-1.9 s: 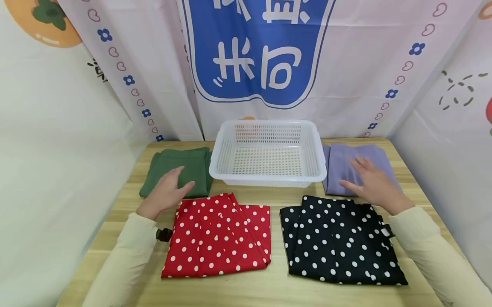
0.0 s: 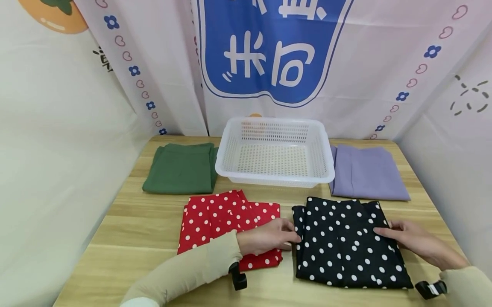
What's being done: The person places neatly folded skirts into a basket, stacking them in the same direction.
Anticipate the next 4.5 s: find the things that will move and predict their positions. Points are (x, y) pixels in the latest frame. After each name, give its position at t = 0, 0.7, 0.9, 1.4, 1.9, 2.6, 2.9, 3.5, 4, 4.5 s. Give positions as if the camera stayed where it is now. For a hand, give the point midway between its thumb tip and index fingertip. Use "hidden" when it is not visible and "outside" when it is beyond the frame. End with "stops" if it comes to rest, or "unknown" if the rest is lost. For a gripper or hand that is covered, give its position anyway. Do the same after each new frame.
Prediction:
black polka-dot skirt: (350, 243) (342, 239) (338, 232) (303, 190) (278, 153) (275, 151) (273, 156) stops
lavender skirt: (367, 172) (367, 172) (367, 172) (367, 172) (367, 172) (367, 172) (367, 172) (367, 172) (368, 173) (370, 183)
left hand: (293, 236) (285, 220) (277, 214) (245, 177) (230, 146) (236, 143) (230, 137) (236, 152) stops
right hand: (368, 232) (372, 228) (371, 221) (339, 178) (312, 145) (302, 139) (311, 132) (340, 142) (337, 168) (337, 177)

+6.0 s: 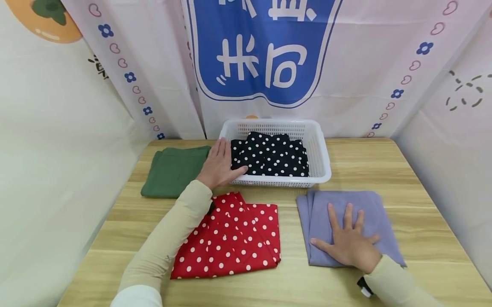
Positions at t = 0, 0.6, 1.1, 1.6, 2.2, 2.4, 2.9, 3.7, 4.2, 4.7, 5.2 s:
lavender skirt: (348, 228) (335, 230) (335, 230) (335, 230) (339, 229) (340, 229) (337, 231) (312, 188) (283, 138) (274, 143) (270, 155)
left hand: (230, 154) (237, 152) (272, 202) (281, 220) (298, 221) (298, 216) (289, 214) (261, 176) (241, 128) (240, 134) (231, 139)
right hand: (312, 221) (313, 210) (357, 203) (360, 218) (352, 218) (350, 217) (352, 218) (336, 175) (304, 126) (292, 132) (298, 135)

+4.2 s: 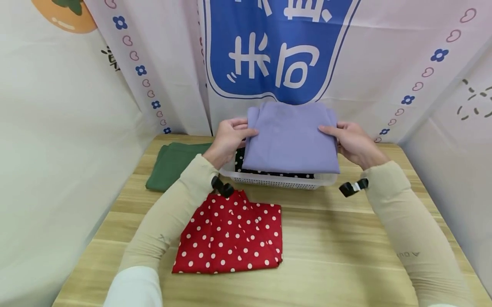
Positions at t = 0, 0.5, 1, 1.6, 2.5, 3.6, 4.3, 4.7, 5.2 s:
lavender skirt: (291, 138) (281, 143) (275, 155) (280, 155) stops
red polka-dot skirt: (230, 235) (230, 235) (230, 235) (230, 235) (242, 234) (287, 237) (291, 238) (299, 240) (290, 190)
left hand: (250, 126) (247, 132) (238, 137) (219, 173) (233, 226) (230, 205) (239, 220) (241, 218) (230, 171)
right hand: (313, 127) (300, 133) (305, 136) (311, 139) unknown

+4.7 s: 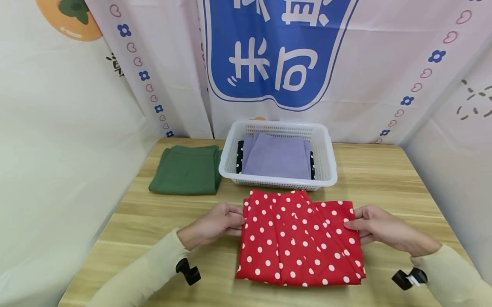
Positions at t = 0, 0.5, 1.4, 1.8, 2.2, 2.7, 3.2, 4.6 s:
red polka-dot skirt: (300, 240) (290, 190) (280, 152) stops
green skirt: (187, 171) (187, 171) (187, 171) (187, 171) (189, 170) (189, 174) (192, 200) (273, 230)
left hand: (242, 218) (231, 172) (228, 130) (196, 147) (191, 166) (193, 174) (189, 198) (271, 215)
right hand: (335, 223) (330, 180) (314, 135) (307, 140) (304, 151) unknown

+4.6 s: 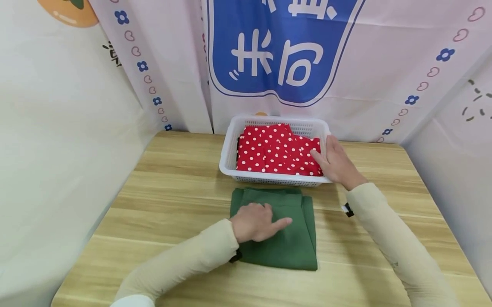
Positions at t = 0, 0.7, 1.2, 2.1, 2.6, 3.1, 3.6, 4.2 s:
green skirt: (273, 229) (273, 229) (273, 229) (276, 230) (279, 236) (282, 231) (281, 202) (282, 149)
left hand: (271, 213) (225, 205) (228, 209) (244, 209) (243, 213) (240, 207) (237, 179) (243, 132)
right hand: (310, 144) (315, 191) (311, 212) (294, 213) (298, 222) (306, 218) (308, 190) (305, 133)

